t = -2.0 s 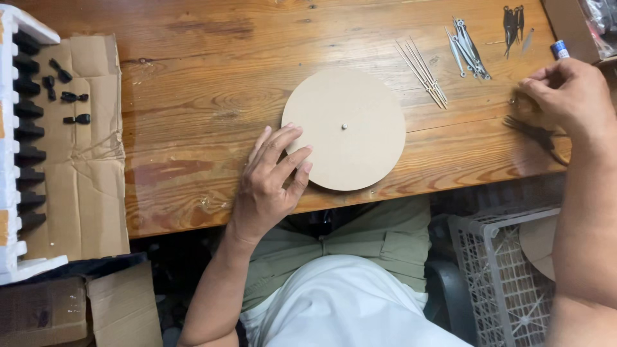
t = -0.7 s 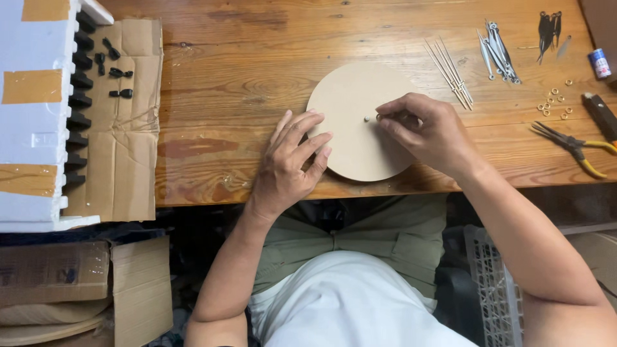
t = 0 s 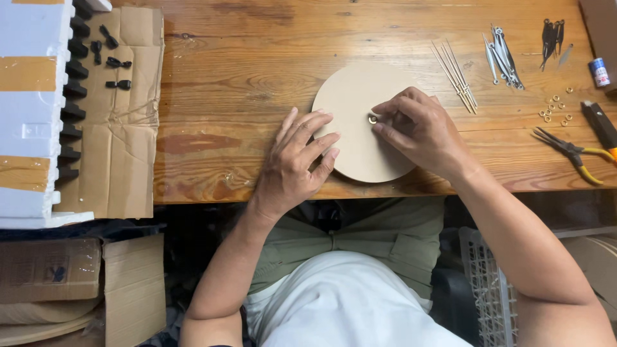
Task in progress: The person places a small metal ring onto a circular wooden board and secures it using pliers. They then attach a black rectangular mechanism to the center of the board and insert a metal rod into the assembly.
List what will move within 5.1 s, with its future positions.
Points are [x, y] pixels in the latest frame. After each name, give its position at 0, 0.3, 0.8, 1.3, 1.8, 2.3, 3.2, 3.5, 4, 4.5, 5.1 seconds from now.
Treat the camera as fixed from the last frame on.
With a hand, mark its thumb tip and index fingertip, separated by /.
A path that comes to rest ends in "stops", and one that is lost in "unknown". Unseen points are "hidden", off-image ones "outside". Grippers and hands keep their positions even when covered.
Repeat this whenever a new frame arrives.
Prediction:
left hand: [340, 150]/[340, 138] [354, 145]/[355, 131] [370, 144]/[365, 126] [373, 138]/[364, 127] [372, 145]/[366, 128] [375, 149]/[369, 125] [329, 143]/[309, 101] [332, 146]/[310, 102] stops
right hand: [378, 127]/[379, 113] [383, 117]/[386, 106] [381, 122]/[384, 114] [382, 122]/[388, 117] [378, 122]/[382, 116] [385, 117]/[387, 117] [476, 133]/[477, 129] [496, 128]/[498, 122] [564, 104]/[564, 98] [559, 102]/[566, 99] [472, 105]/[473, 90]

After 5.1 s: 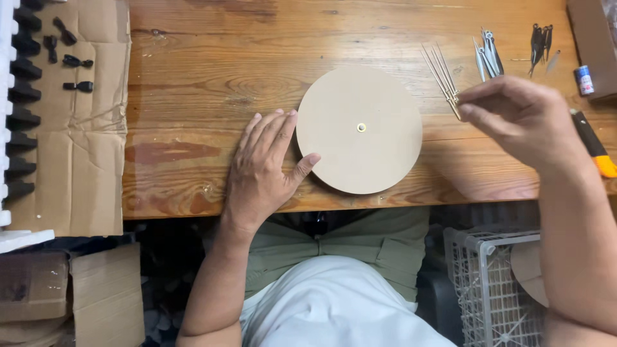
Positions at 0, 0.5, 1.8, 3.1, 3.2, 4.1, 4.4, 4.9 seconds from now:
small brass ring: [458, 101] [367, 127] hidden hidden hidden hidden hidden hidden
small brass nut: hidden hidden hidden hidden hidden hidden [537, 117] [394, 124]
right hand: [462, 116]/[462, 100] [374, 134]/[372, 127] [565, 112]/[556, 106] [536, 131]/[547, 129] [534, 132]/[547, 132] [535, 129]/[547, 128] [542, 116]/[554, 113] [399, 137]/[396, 124]

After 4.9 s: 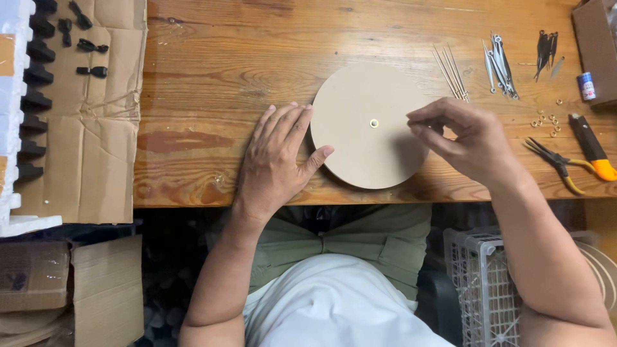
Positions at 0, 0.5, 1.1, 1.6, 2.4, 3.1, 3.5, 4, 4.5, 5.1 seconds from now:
small brass nut: [409, 120] [373, 122] [373, 123] [372, 123] hidden hidden hidden hidden hidden [373, 123]
right hand: [413, 133]/[410, 120] [378, 130]/[377, 117] [382, 125]/[386, 112] [378, 124]/[375, 117] [376, 125]/[373, 121] [378, 125]/[373, 125] [381, 127]/[380, 125] [385, 123]/[379, 128] [380, 120]/[379, 120] [379, 127]/[371, 116]

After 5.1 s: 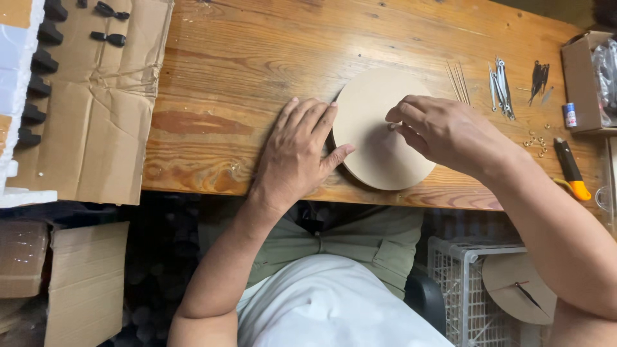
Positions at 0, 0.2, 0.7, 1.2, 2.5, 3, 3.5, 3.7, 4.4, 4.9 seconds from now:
right hand: [398, 131]/[391, 119] [396, 132]/[389, 126] [395, 130]/[392, 128] [390, 126]/[382, 126] [390, 128]/[389, 127] [398, 130]/[393, 125] [393, 129]/[401, 129] stops

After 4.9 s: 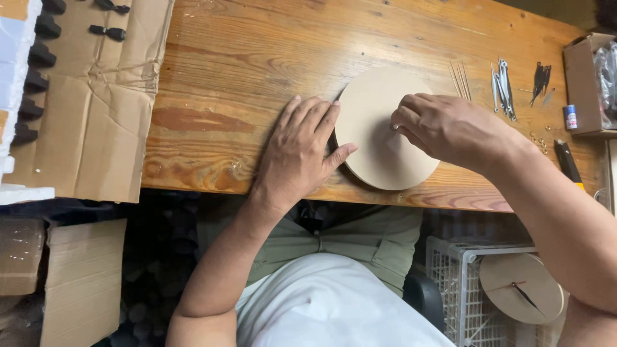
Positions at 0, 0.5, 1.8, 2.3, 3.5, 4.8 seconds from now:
yellow-handled needle-nose pliers: [545, 180] [545, 180] [545, 180] [545, 180] [539, 173] [519, 172]
right hand: [400, 128]/[402, 128] [396, 129]/[402, 129] [396, 128]/[395, 125] [408, 142]/[414, 125] [536, 178]/[551, 165] [509, 188]/[504, 158]

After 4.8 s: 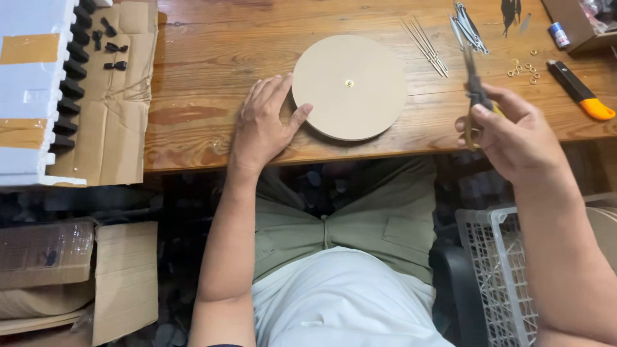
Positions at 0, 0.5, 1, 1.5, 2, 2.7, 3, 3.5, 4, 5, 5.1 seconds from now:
yellow-handled needle-nose pliers: [476, 92] [424, 100] [409, 105] [410, 106] [397, 118] [398, 108] [390, 103] [385, 103] stops
left hand: [310, 108]/[290, 77] [310, 108]/[291, 80] [310, 108]/[291, 81] [309, 109]/[290, 81] [314, 107]/[305, 77] [312, 96]/[294, 90] [314, 104]/[297, 83] [316, 106]/[299, 87] [316, 106]/[299, 87] [319, 112]/[300, 86] [323, 118]/[301, 85]
right hand: [475, 112]/[466, 87] [426, 110]/[441, 106] [412, 115]/[433, 115] [412, 118]/[434, 115] [409, 124]/[413, 131] [400, 124]/[417, 124] [389, 119]/[407, 121] [387, 116]/[403, 120] [385, 115]/[399, 120] [387, 113]/[392, 104] [388, 112]/[393, 104]

